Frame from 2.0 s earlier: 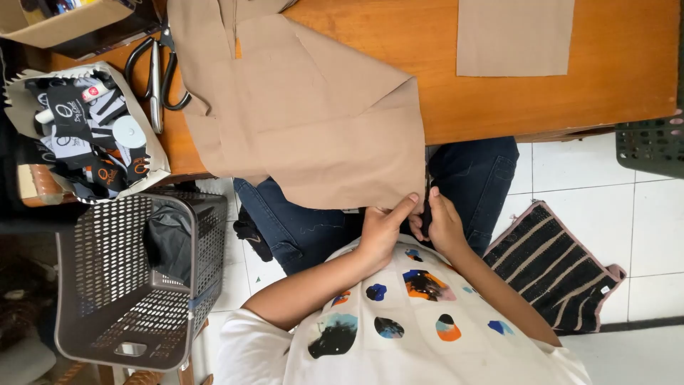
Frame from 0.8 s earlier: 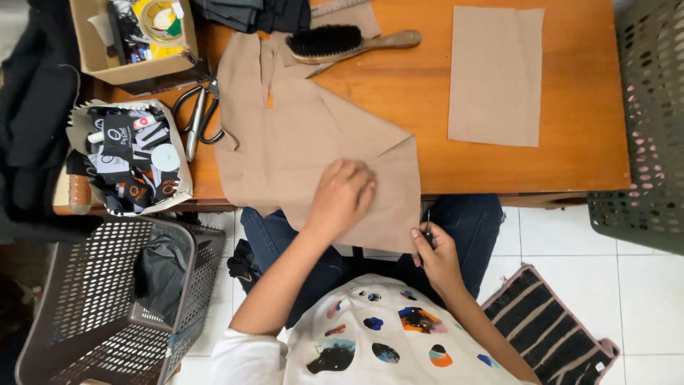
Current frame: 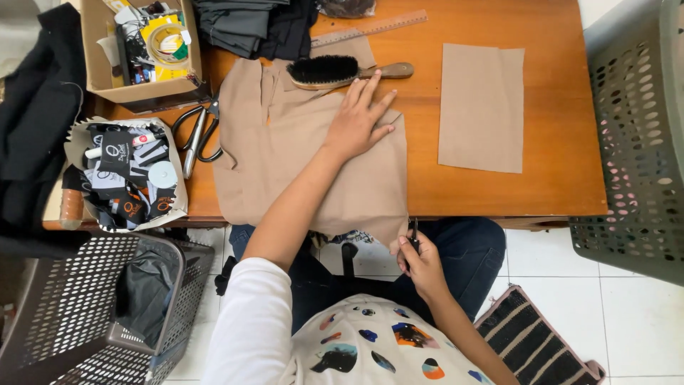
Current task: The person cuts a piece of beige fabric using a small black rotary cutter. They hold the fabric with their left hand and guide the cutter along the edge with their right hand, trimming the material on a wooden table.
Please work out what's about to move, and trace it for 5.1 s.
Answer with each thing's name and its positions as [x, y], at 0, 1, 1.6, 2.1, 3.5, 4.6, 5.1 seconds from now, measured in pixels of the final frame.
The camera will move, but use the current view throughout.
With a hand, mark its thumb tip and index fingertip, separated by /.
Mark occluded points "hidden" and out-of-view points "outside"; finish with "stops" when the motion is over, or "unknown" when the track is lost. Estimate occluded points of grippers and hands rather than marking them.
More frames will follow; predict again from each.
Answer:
large beige fabric piece: [329, 166] [336, 190] [343, 184] [352, 198] [360, 144] [337, 171] [337, 171]
small black cutter: [414, 237] [425, 245] [467, 194] [454, 179] [484, 181] [444, 185] [452, 182]
left hand: [393, 128]/[395, 93] [400, 295]/[402, 292] [374, 239]/[380, 234] [389, 226]/[370, 244] [353, 139]/[351, 125] [407, 293]/[395, 247] [394, 265]/[384, 242]
right hand: [400, 237]/[400, 239] [411, 248]/[410, 245] [461, 200]/[475, 198] [450, 189]/[462, 182] [477, 175]/[495, 185] [443, 185]/[448, 185] [447, 182]/[456, 184]

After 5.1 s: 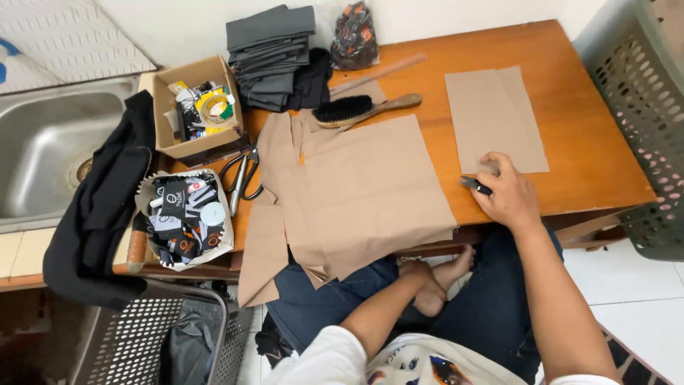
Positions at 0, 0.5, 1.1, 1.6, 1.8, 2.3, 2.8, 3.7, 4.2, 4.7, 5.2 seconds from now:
small black cutter: [477, 185] [479, 177] [483, 168] [475, 168] [475, 166] [491, 175] [451, 249] [474, 249] [481, 245] [462, 275] [449, 286]
left hand: [440, 293]/[425, 273] [442, 330]/[429, 299] [462, 326]/[448, 293] [438, 305]/[443, 296] [418, 304]/[415, 307] [409, 216]/[391, 178] [399, 228]/[387, 178] [432, 255]/[414, 244] [428, 258]/[415, 254] [440, 265]/[420, 252] [446, 267]/[440, 271]
right hand: [472, 186]/[482, 187] [473, 179]/[474, 168] [476, 170]/[486, 162] [467, 172]/[484, 173] [466, 170]/[484, 171] [477, 174]/[493, 177] [423, 247]/[450, 256] [440, 256]/[467, 262] [450, 247]/[472, 257] [469, 258]/[452, 273] [455, 276]/[440, 292]

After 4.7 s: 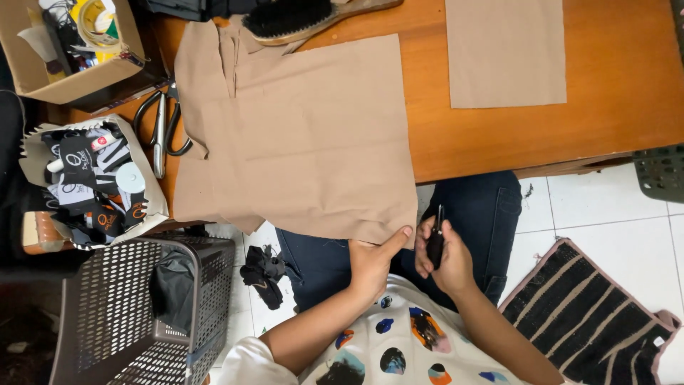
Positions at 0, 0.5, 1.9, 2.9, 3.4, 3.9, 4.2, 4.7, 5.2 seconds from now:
small black cutter: [436, 237] [420, 248] [420, 255] [420, 254] [419, 253] [419, 253] [418, 254] [418, 251] [421, 244]
left hand: [411, 230]/[389, 210] [418, 234]/[410, 235] [413, 234]/[410, 237] [418, 235]/[412, 240] [416, 236]/[407, 230] [413, 235]/[409, 235] [411, 233]/[407, 233] [416, 239]/[398, 223] [409, 225]/[389, 211]
right hand: [446, 219]/[425, 234] [428, 238]/[410, 254] [426, 236]/[415, 260] [424, 235]/[412, 258] [425, 235]/[412, 258] [425, 237]/[413, 259] [426, 237]/[414, 259] [424, 235]/[413, 258] [425, 228]/[412, 259]

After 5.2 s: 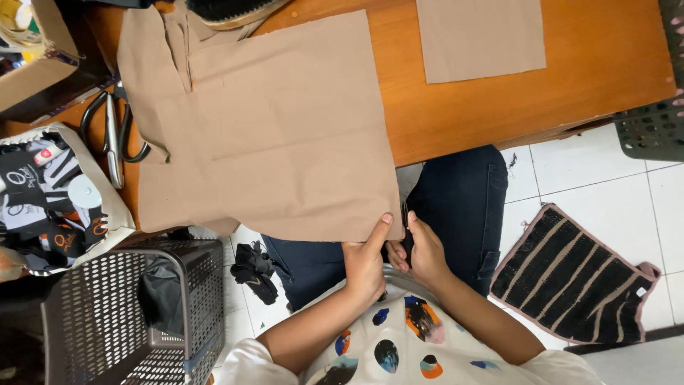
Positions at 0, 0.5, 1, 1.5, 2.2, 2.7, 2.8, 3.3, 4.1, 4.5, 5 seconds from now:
left hand: [392, 213]/[371, 199] [394, 219]/[386, 210] [396, 219]/[389, 212] [397, 217]/[385, 208] [395, 215]/[378, 202] [397, 215]/[379, 202] [396, 216]/[380, 203] [387, 215]/[380, 206] [386, 214]/[373, 201] [391, 216]/[376, 202] [390, 219]/[380, 207]
right hand: [410, 213]/[399, 246] [408, 213]/[392, 241] [408, 212]/[389, 241] [407, 212]/[386, 233] [407, 208]/[389, 235] [406, 208]/[386, 233] stops

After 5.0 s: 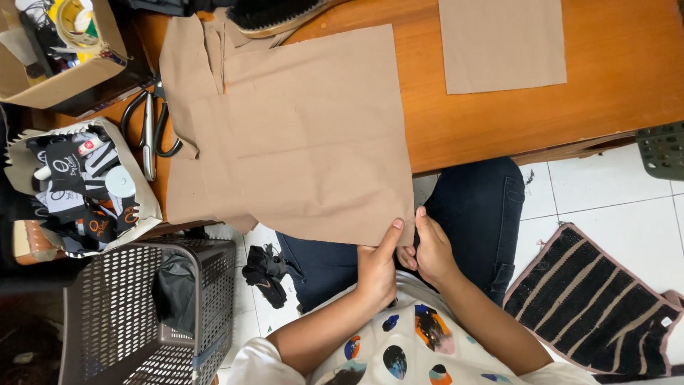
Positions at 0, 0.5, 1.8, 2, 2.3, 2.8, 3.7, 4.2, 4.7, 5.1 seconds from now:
left hand: [406, 223]/[396, 212] [410, 225]/[397, 212] [409, 231]/[407, 231] [408, 230]/[405, 227] [406, 232]/[402, 225] [404, 232]/[405, 235] stops

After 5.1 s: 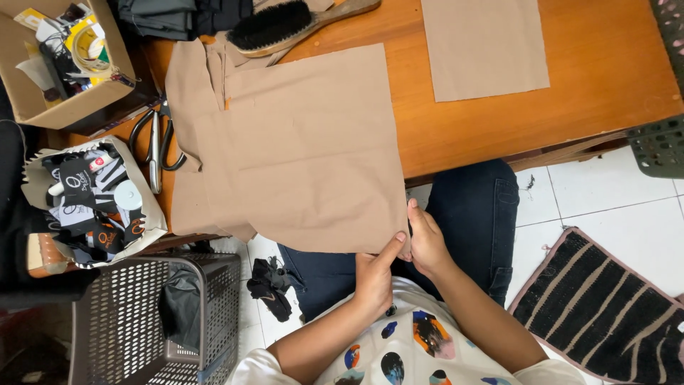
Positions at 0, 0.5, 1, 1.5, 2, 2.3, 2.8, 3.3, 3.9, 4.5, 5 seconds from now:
large beige fabric piece: [311, 150] [311, 152] [310, 153] [310, 153] [310, 156] [312, 156] [312, 161] [317, 183] [314, 185] [317, 165] [321, 186]
small black cutter: [409, 220] [411, 217] [408, 213] [408, 213] [408, 207] [411, 211] [422, 242] [434, 244] [429, 241] [421, 243] [417, 227]
left hand: [406, 233]/[404, 238] [402, 237]/[403, 236] [401, 238]/[391, 218] [400, 239]/[392, 219] [400, 241]/[391, 220] [400, 242]/[401, 240] [394, 242]/[398, 244] [333, 250]/[329, 227] [269, 262]/[282, 237] [384, 250]/[373, 220] [366, 260]/[376, 243]
right hand: [414, 201]/[395, 229] [414, 198]/[393, 218] [413, 191]/[385, 193] [412, 191]/[385, 194] [413, 192]/[388, 194] [420, 197]/[393, 210] [406, 241]/[404, 238] [413, 250]/[411, 247] [411, 248]/[409, 244] [405, 249]/[404, 245] [399, 229]/[401, 235]

